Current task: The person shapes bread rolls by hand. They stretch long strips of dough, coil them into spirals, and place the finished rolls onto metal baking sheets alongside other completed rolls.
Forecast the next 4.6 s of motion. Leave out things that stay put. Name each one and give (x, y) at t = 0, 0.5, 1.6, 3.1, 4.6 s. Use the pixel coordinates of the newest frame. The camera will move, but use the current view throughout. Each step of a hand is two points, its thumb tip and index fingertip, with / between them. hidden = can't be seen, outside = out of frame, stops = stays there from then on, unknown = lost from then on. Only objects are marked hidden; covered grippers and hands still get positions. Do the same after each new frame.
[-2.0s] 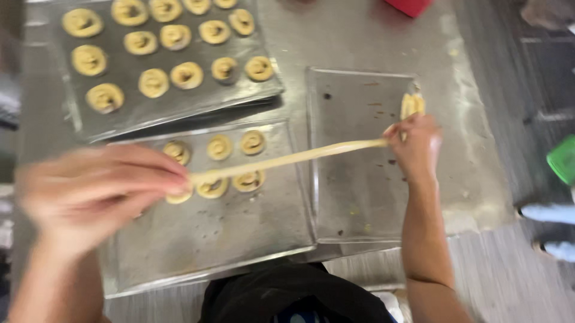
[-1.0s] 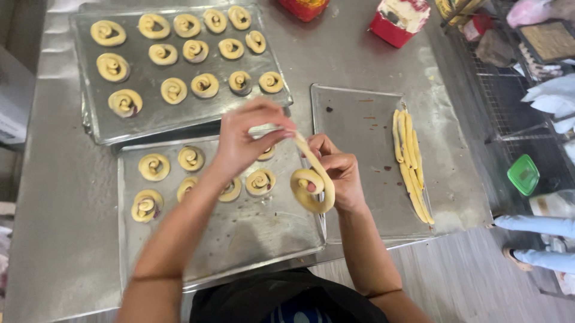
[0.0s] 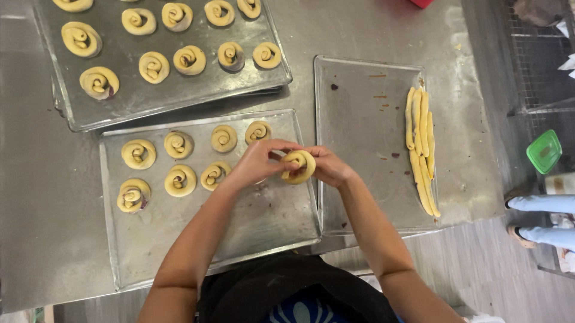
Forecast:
dough strip coiled into a roll: (298, 166) (246, 179) (230, 206) (249, 133) (249, 133)
spiral dough roll: (258, 132) (258, 132) (255, 138) (287, 127) (287, 127)
dough strip coiled into a roll: hidden hidden hidden (411, 118) (392, 133)
left hand: (296, 167)/(301, 149) (253, 187)/(247, 171) (236, 217)/(233, 201) (362, 123)/(364, 116) (368, 102)/(377, 94)
right hand: (302, 157)/(291, 156) (263, 141)/(257, 139) (251, 143)/(252, 128) (407, 140)/(413, 136) (416, 148)/(421, 141)

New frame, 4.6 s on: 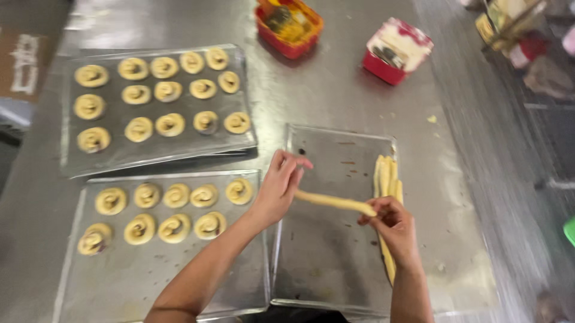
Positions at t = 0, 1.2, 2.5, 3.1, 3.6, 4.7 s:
dough strip coiled into a roll: (334, 202) (192, 251) (254, 260) (282, 242) (268, 256) (252, 231)
left hand: (299, 172)/(308, 165) outside (224, 201)/(222, 193) (255, 242)/(270, 232) (240, 269)/(248, 240) (266, 216)/(269, 198)
right hand: (370, 218)/(373, 211) (311, 156)/(315, 160) (235, 278)/(242, 261) (262, 249)/(267, 240) (270, 260)/(266, 252) (357, 222)/(361, 221)

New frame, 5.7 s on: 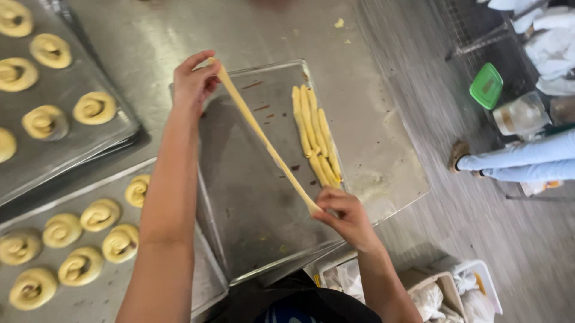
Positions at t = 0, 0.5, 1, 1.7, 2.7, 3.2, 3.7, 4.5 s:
dough strip coiled into a roll: (265, 139) (176, 208) outside outside outside outside outside outside
left hand: (219, 67)/(214, 57) (16, 293)/(2, 298) unknown
right hand: (318, 211)/(318, 206) (325, 144)/(319, 138) outside outside outside outside (139, 295)/(140, 290) (336, 232)/(345, 224)

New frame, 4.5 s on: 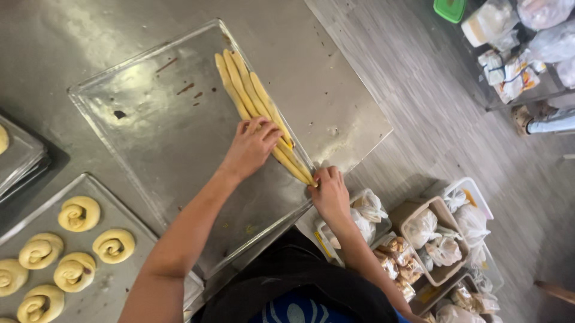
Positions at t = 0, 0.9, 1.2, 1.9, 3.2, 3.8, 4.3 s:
dough strip coiled into a roll: (291, 160) (285, 147) (166, 207) outside outside outside hidden
left hand: (275, 146)/(279, 135) (216, 182)/(215, 173) outside outside outside outside outside
right hand: (309, 187)/(316, 177) (365, 113)/(356, 114) (253, 71)/(255, 74) outside outside outside (167, 258)/(167, 251)

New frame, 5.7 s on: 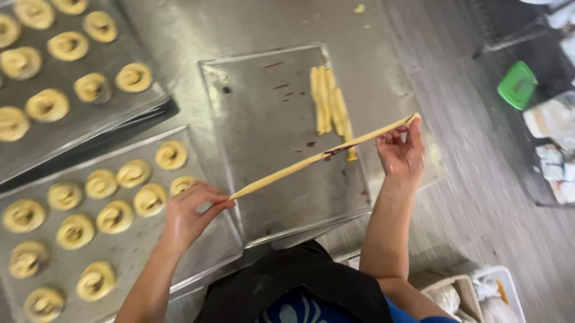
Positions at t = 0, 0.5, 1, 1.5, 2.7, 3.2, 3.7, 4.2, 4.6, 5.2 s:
dough strip coiled into a roll: (323, 155) (0, 253) (34, 247) (69, 242) (135, 268) (106, 284) stops
dough strip coiled into a roll: (345, 124) (345, 124) (345, 124) (345, 124) (345, 124) (345, 124) (345, 124) (339, 131) (332, 125) (268, 117)
left hand: (233, 207)/(225, 200) outside (60, 270)/(55, 263) (78, 200)/(67, 194) (135, 270)/(126, 266) (120, 283)/(96, 280) (283, 160)/(284, 155) (331, 108)/(326, 101) (303, 77)/(299, 69) (153, 83)/(150, 79)
right hand: (422, 123)/(416, 121) (242, 209)/(239, 207) (75, 208)/(68, 202) (60, 258)/(51, 244) (162, 246)/(152, 244) (204, 231)/(200, 227) (336, 169)/(347, 163) (338, 167)/(342, 165) (351, 173)/(354, 170) (388, 145)/(380, 148)

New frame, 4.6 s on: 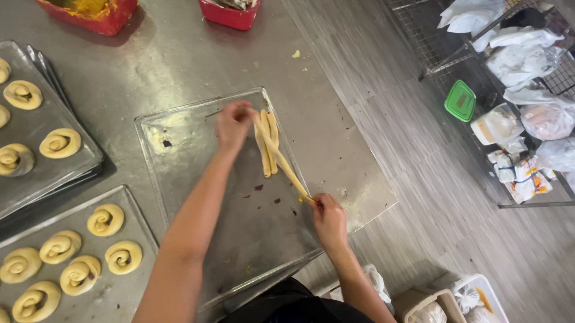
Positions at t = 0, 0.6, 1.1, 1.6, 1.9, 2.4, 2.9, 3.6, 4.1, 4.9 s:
dough strip coiled into a roll: (281, 159) (206, 162) outside outside outside outside outside outside outside outside
long dough strip: (273, 135) (273, 135) (273, 135) (273, 135) (273, 135) (273, 135) (273, 135) (273, 135) (273, 135) (218, 134)
left hand: (252, 111)/(247, 104) (86, 138)/(82, 134) outside outside outside (86, 287)/(98, 272) outside outside (173, 204)/(170, 196) (153, 73)/(151, 66)
right hand: (311, 203)/(314, 199) (334, 176)/(327, 180) (198, 243)/(196, 241) (54, 315)/(37, 307) outside outside/(39, 322) outside (130, 299)/(126, 289) (274, 185)/(282, 182) (288, 203)/(288, 206)

